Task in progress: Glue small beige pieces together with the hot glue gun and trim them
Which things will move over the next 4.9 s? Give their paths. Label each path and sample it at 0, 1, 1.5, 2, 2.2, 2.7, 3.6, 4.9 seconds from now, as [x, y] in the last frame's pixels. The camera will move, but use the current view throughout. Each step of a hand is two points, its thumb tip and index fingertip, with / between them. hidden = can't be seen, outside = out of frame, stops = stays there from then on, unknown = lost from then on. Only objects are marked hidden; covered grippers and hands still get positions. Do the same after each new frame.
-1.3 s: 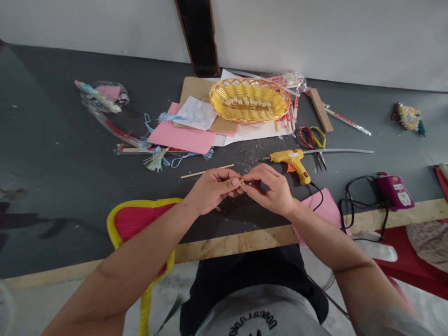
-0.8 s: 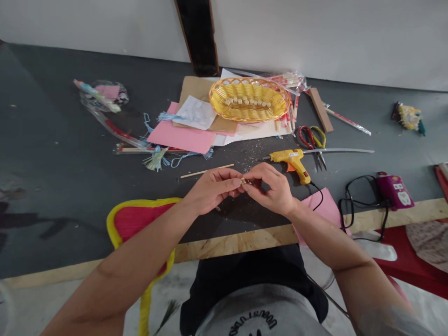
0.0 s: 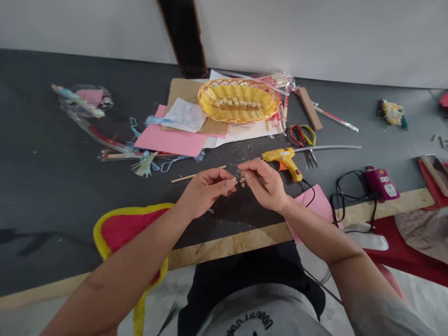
yellow hot glue gun: [283, 159] [283, 159] [283, 159] [283, 159] [283, 159] [284, 157] [273, 162] [267, 168]
left hand: [237, 183]/[234, 182] [229, 176]/[227, 178] stops
right hand: [248, 173]/[239, 170] [247, 179]/[242, 181] [245, 182]/[241, 183] [252, 183]/[244, 186] [261, 180]/[258, 185] [286, 168]/[292, 168] [281, 176]/[270, 179] [274, 182]/[272, 191]

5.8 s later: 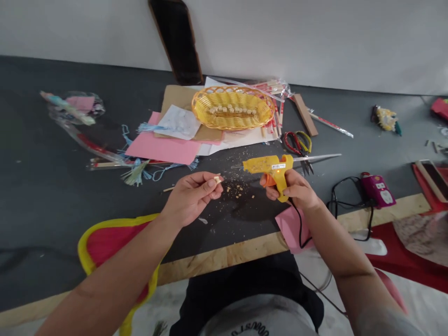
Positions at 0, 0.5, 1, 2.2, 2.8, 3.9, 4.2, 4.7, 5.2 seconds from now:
small beige craft piece: [218, 179] [220, 182] [221, 184] [229, 193] [230, 193] [228, 188] [227, 188] [228, 186] [228, 184]
yellow hot glue gun: [271, 169] [279, 159] [320, 141] [317, 143] stops
scissors with red and yellow handles: [299, 147] [299, 147] [299, 147] [299, 147] [299, 147] [299, 147] [294, 143] [291, 154] [294, 163]
left hand: [220, 183]/[219, 181] [223, 187]/[221, 184] [223, 189]/[223, 186] [231, 194]/[230, 194] [232, 195]/[230, 194] [227, 191]/[225, 189] [228, 192]/[226, 189] [232, 192]/[230, 186] [228, 189]/[228, 184]
right hand: [283, 193]/[269, 179] [288, 195]/[277, 165] [320, 151]/[320, 149] [235, 191]/[233, 194] [237, 191]/[235, 196] [275, 167]/[269, 167] [296, 153]/[296, 151] [291, 163]/[285, 162] [312, 154]/[300, 149]

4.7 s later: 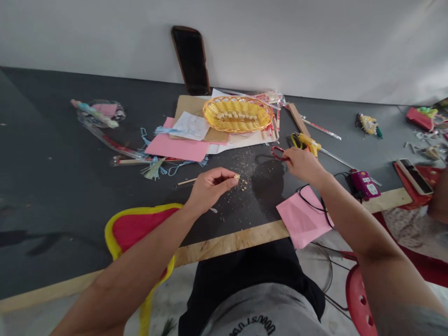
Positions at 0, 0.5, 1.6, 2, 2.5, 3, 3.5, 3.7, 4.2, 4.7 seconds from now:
small beige craft piece: [237, 176] [236, 176] [236, 177] [237, 177] [237, 177] [234, 181] [227, 167] [227, 170] stops
scissors with red and yellow handles: [288, 152] [291, 158] [287, 158] [290, 156] [296, 152] [290, 141] [255, 168] [246, 175] [245, 179] [245, 179]
left hand: [240, 181]/[237, 178] [237, 179]/[235, 176] [237, 179]/[235, 177] [238, 180]/[236, 178] [239, 180]/[234, 177] [239, 185]/[236, 182] [230, 170]/[226, 170] [230, 171]/[228, 171] [230, 173]/[228, 173] [230, 173]/[228, 175]
right hand: [289, 161]/[283, 160] [306, 150]/[296, 147] [274, 173]/[267, 162] [286, 174]/[287, 171] [301, 167]/[300, 159] [298, 150]/[296, 134] [248, 176]/[248, 156] [243, 184]/[240, 167] [244, 186]/[238, 172] [241, 188]/[238, 172]

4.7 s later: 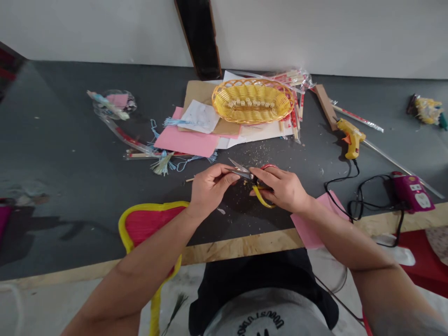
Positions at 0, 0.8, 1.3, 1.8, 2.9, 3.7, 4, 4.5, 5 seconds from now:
left hand: [239, 173]/[238, 175] [239, 175]/[239, 172] [243, 179]/[243, 175] [243, 179]/[243, 177] [244, 181]/[243, 177] [243, 179]/[242, 176] [241, 183]/[244, 182] stops
right hand: [252, 190]/[250, 171] [250, 195]/[249, 171] [250, 198]/[249, 173] stops

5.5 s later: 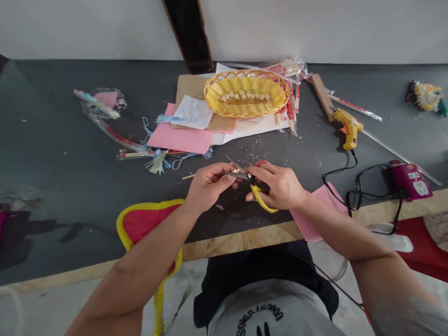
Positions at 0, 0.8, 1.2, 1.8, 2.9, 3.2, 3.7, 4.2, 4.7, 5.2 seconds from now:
small beige craft piece: [235, 172] [236, 173] [236, 173] [235, 171] [243, 174] [244, 176] [238, 170] [236, 170] [237, 170] [233, 168]
scissors with red and yellow handles: [254, 181] [255, 181] [255, 181] [254, 183] [272, 156] [272, 156] [273, 150] [254, 177] [254, 178] [260, 173]
left hand: [236, 177]/[238, 176] [237, 178]/[238, 175] [236, 179]/[238, 175] [238, 175]/[238, 176] [245, 176]/[247, 172] [247, 180]/[247, 177] [240, 172]/[241, 174] [238, 171]/[237, 168] stops
right hand: [244, 196]/[246, 173] [243, 201]/[244, 171] [243, 201]/[244, 171] [242, 194]/[253, 179] [271, 157]/[265, 154] [270, 160]/[270, 156] [278, 162]/[269, 140] [248, 200]/[246, 167] [248, 195]/[246, 167] [249, 188]/[249, 162]

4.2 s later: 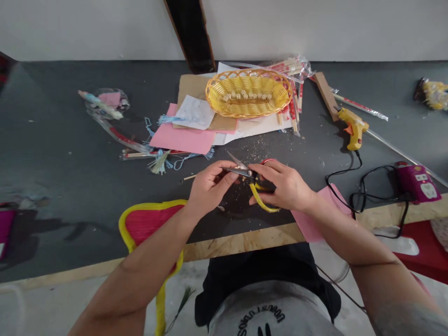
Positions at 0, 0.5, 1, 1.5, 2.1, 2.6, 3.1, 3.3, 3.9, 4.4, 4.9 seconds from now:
small beige craft piece: [237, 171] [238, 171] [234, 169] [236, 173] [236, 174] [238, 176] [244, 177] [246, 178] [247, 180] [247, 179] [248, 183]
scissors with red and yellow handles: [255, 178] [256, 179] [261, 174] [258, 182] [258, 182] [261, 177] [282, 153] stops
left hand: [239, 172]/[238, 169] [238, 173]/[240, 173] [237, 170]/[239, 170] [243, 176]/[241, 182] [239, 176]/[241, 180] [239, 178]/[242, 178] [246, 179]/[249, 174] [250, 180]/[251, 176] [248, 181]/[254, 180] [252, 185]/[252, 181] [248, 184]/[250, 186]
right hand: [249, 201]/[247, 168] [250, 196]/[247, 168] [251, 189]/[251, 163] [252, 197]/[248, 172] [252, 198]/[249, 172] [256, 184]/[253, 165] [277, 154]/[275, 147] [253, 182]/[249, 179] [250, 179]/[249, 181] [250, 181]/[247, 181] [252, 182]/[247, 184]

